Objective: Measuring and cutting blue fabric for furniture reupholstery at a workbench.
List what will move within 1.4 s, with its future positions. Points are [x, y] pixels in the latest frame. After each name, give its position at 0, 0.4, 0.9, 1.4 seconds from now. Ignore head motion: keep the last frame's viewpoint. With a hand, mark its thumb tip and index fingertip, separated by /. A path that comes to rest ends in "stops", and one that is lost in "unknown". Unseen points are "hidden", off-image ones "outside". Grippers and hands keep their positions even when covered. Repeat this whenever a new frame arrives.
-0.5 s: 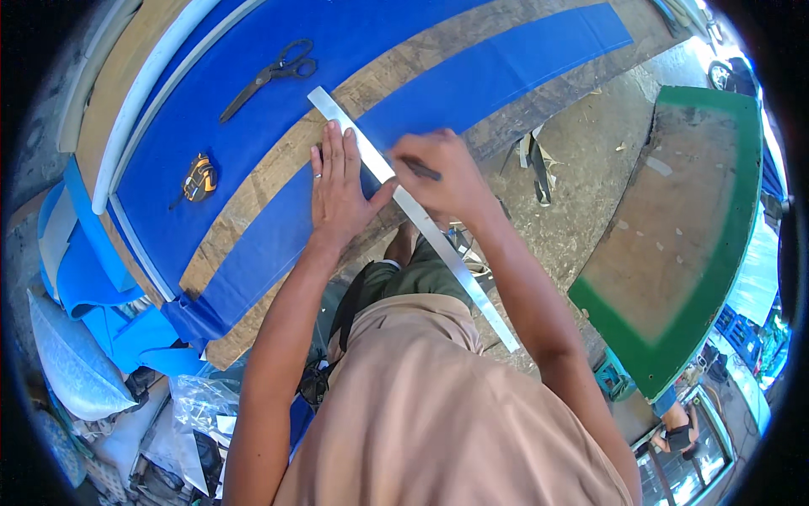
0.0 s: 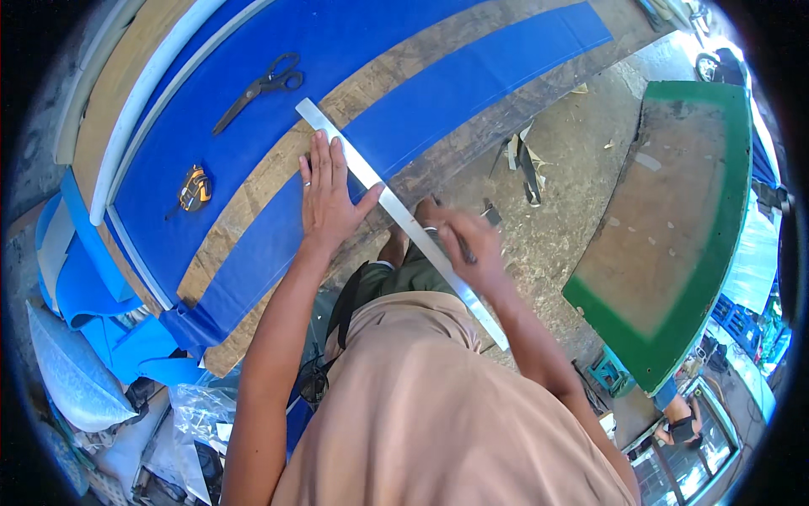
flat silver metal ruler: [401, 215] [437, 153] outside outside
dark marking pen: [464, 247] [524, 232] outside outside
left hand: [380, 185]/[338, 138] [318, 171]/[310, 140] [454, 137]/[449, 102] [521, 108]/[488, 76]
right hand: [440, 237]/[434, 221] [501, 224]/[505, 201] outside outside

